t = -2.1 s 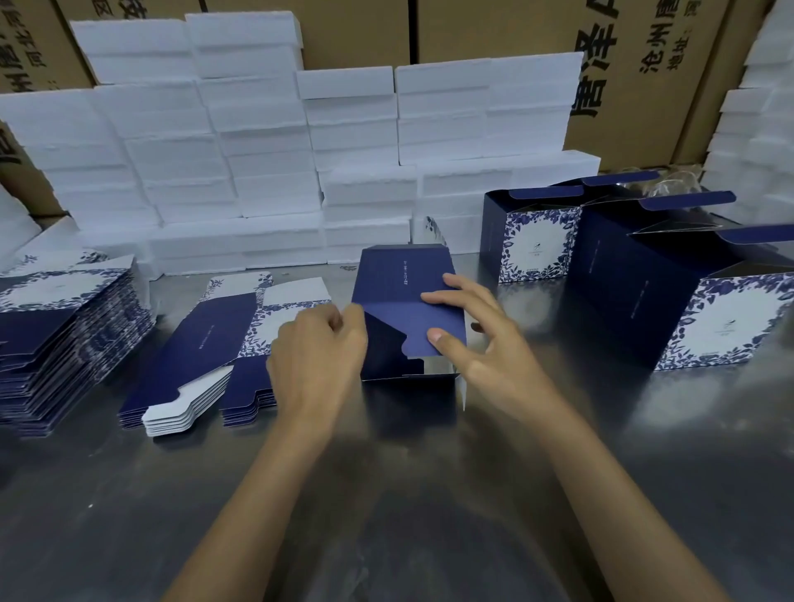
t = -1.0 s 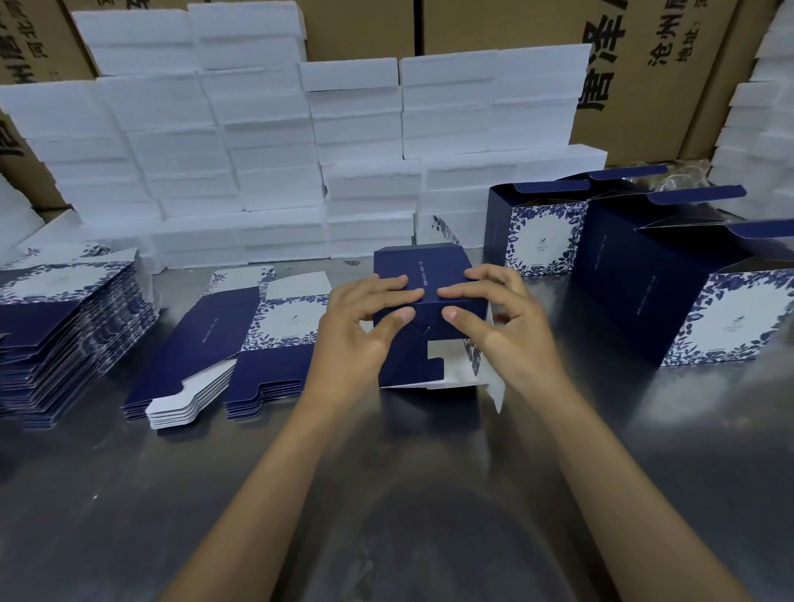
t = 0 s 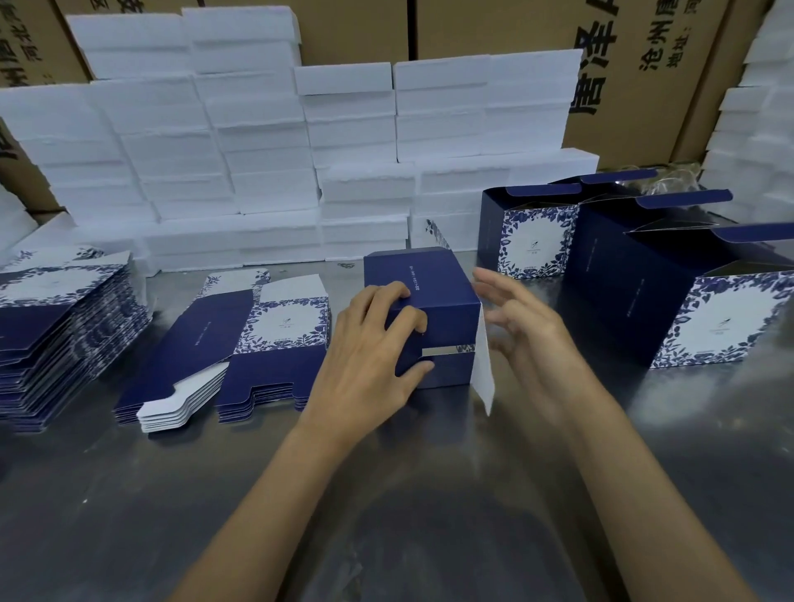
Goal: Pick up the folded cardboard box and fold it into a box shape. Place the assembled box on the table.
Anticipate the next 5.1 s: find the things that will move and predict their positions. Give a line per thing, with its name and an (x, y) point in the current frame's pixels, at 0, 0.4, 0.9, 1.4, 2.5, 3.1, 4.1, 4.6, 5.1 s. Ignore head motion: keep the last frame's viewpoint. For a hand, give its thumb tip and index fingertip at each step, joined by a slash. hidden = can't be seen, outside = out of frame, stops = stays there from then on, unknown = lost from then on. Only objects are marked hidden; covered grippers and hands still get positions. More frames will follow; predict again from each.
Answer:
navy floral cardboard box: (424, 317) (429, 313) (435, 315) (437, 316) (443, 338) (441, 337) (437, 341) (440, 342) (442, 347)
left hand: (427, 362)/(414, 331) (422, 351)/(391, 271) (416, 363)/(398, 277) (394, 350)/(397, 273) (394, 300)/(387, 310) (389, 273)/(378, 299) (393, 294)/(397, 265) (396, 307)/(403, 276) (398, 307)/(406, 276)
right hand: (488, 320)/(471, 273) (430, 362)/(451, 304) (437, 332)/(463, 307) (438, 330)/(464, 307) (449, 303)/(476, 287) (458, 306)/(483, 251) (473, 302)/(515, 319) (474, 269)/(513, 292) (470, 265)/(503, 287)

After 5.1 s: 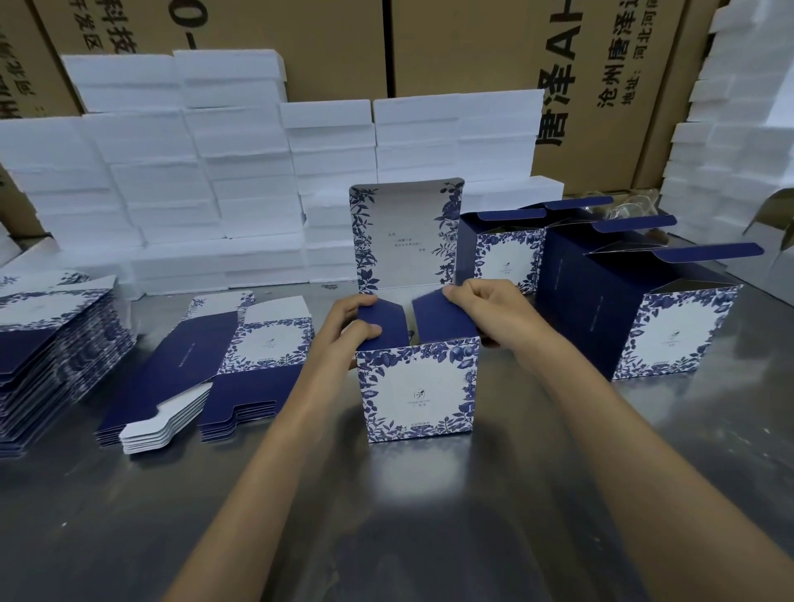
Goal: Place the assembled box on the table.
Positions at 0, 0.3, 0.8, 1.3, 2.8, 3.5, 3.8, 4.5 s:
navy floral cardboard box: (417, 362) (421, 363) (419, 374) (427, 382) (432, 367) (431, 361) (432, 357) (509, 300)
left hand: (375, 325)/(382, 297) (384, 327)/(385, 300) (367, 311)/(375, 281) (365, 319)/(379, 310) (380, 284)/(389, 295) (420, 350)/(418, 331) (404, 348)/(408, 331) (479, 313)/(489, 282)
right hand: (442, 286)/(472, 306) (439, 283)/(466, 295) (469, 282)/(456, 294) (446, 295)/(441, 308) (401, 317)/(415, 311) (426, 354)/(428, 333) (441, 349)/(442, 331) (484, 331)/(507, 277)

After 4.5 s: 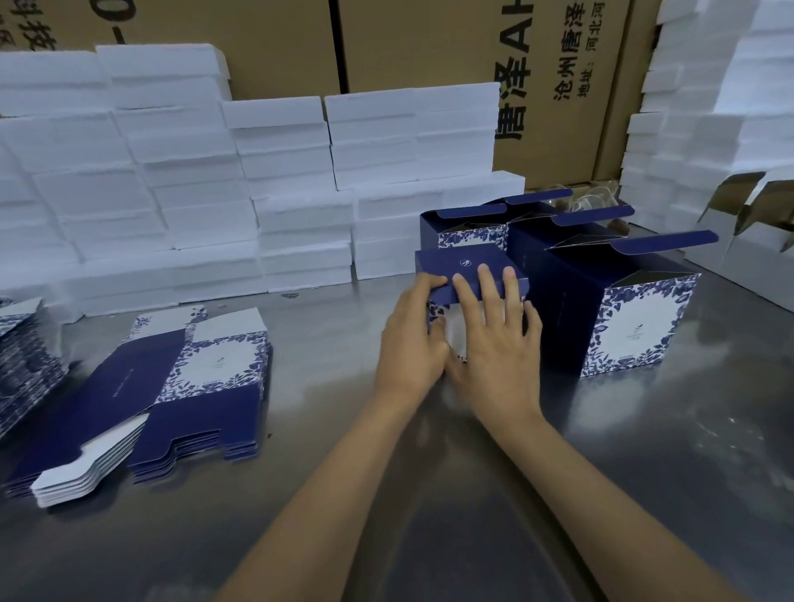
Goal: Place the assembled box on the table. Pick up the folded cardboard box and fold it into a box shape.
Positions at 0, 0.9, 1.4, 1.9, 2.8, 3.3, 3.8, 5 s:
navy floral cardboard box: (471, 302) (490, 278) stops
navy floral cardboard box: (161, 385) (161, 385) (161, 385) (149, 390) (321, 313) (361, 327) (347, 344) (360, 346)
left hand: (440, 317)/(448, 284) (450, 329)/(442, 285) (276, 373)/(293, 361) (179, 365)/(192, 347) (276, 373)/(254, 338) (296, 407)/(331, 345) (278, 378)/(267, 339) (320, 407)/(322, 344)
right hand: (447, 336)/(467, 277) (454, 341)/(438, 272) (315, 402)/(313, 390) (222, 404)/(252, 383) (381, 358)/(388, 324) (396, 345)/(388, 342) (409, 342)/(395, 341) (434, 323)/(409, 336)

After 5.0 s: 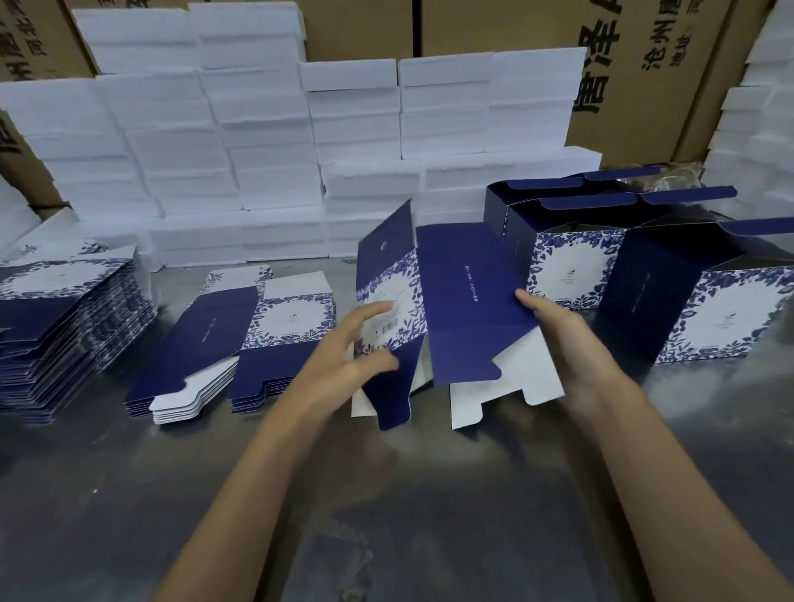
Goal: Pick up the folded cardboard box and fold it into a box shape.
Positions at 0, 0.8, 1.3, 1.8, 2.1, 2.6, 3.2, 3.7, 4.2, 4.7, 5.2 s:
navy floral cardboard box: (434, 310) (415, 316) (408, 320) (410, 320) (410, 321) (416, 322) (422, 326) (423, 324) (421, 324) (422, 288) (416, 315)
left hand: (399, 363)/(402, 304) (407, 315)/(396, 288) (392, 326)/(383, 294) (392, 326)/(387, 293) (395, 329)/(386, 293) (418, 347)/(399, 292) (416, 321)/(415, 301) (411, 318)/(414, 301) (403, 318)/(405, 298) (376, 319)/(376, 310) (387, 364)/(391, 393)
right hand: (512, 293)/(484, 304) (427, 330)/(444, 294) (436, 370)/(471, 372) (440, 345)/(482, 365) (439, 333)/(482, 356) (435, 314)/(442, 279) (429, 326)/(429, 299) (432, 315)/(431, 298) (449, 309)/(446, 288) (495, 286)/(469, 274) (448, 319)/(431, 297)

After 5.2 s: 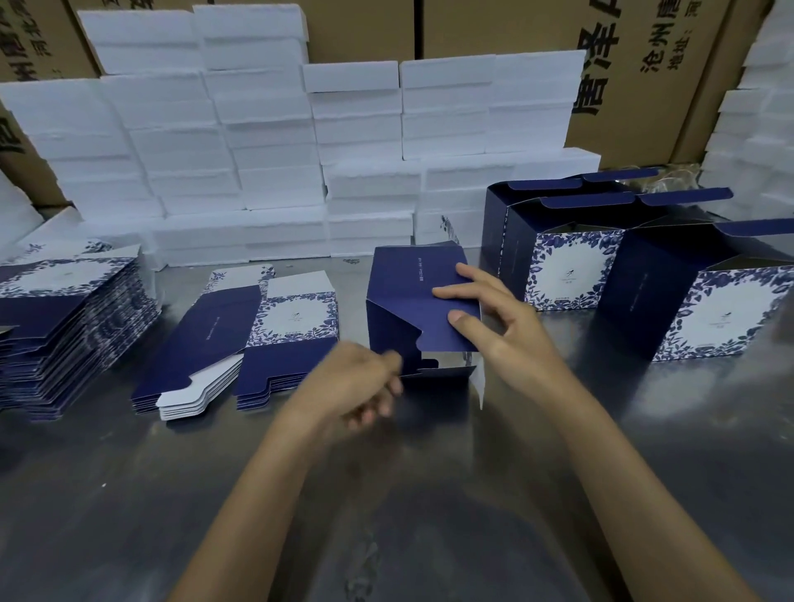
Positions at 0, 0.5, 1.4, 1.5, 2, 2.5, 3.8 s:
navy floral cardboard box: (419, 313) (424, 315) (423, 321) (423, 320) (424, 320) (431, 314) (444, 313)
left hand: (390, 361)/(394, 390) (417, 321)/(414, 289) (416, 314)/(421, 298) (417, 315)/(422, 297) (404, 317)/(414, 297) (444, 349)/(443, 321) (430, 364)/(389, 285)
right hand: (450, 317)/(433, 296) (445, 321)/(438, 282) (435, 318)/(433, 299) (435, 318)/(433, 298) (443, 321)/(436, 298) (458, 318)/(463, 270) (447, 326)/(472, 297)

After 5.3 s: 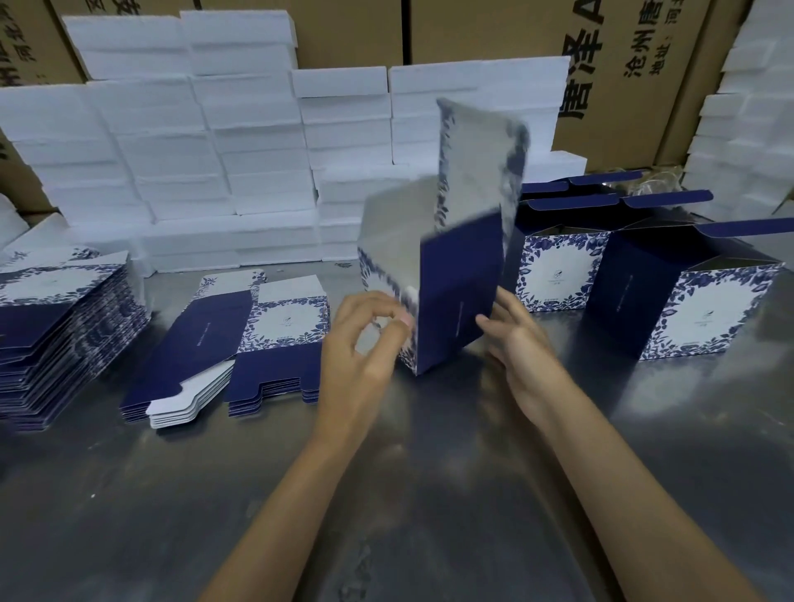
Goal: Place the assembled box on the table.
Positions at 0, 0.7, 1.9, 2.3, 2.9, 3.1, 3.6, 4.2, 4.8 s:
navy floral cardboard box: (434, 283) (431, 290) (456, 336) (453, 336) (449, 338) (449, 340) (442, 337) (432, 341) (428, 354)
left hand: (406, 318)/(412, 321) (377, 274)/(355, 267) (404, 297)/(382, 319) (400, 291)/(385, 304) (395, 279)/(378, 289) (388, 284)/(382, 295) (389, 257)/(384, 280) (386, 282)/(380, 263) (380, 295)/(378, 271)
right hand: (476, 321)/(473, 289) (462, 312)/(483, 293) (478, 293)/(486, 250) (485, 299)/(486, 250) (490, 300)/(479, 254) (489, 300)/(479, 255) (467, 294)/(473, 252) (484, 269)/(484, 309) (466, 303)/(516, 311)

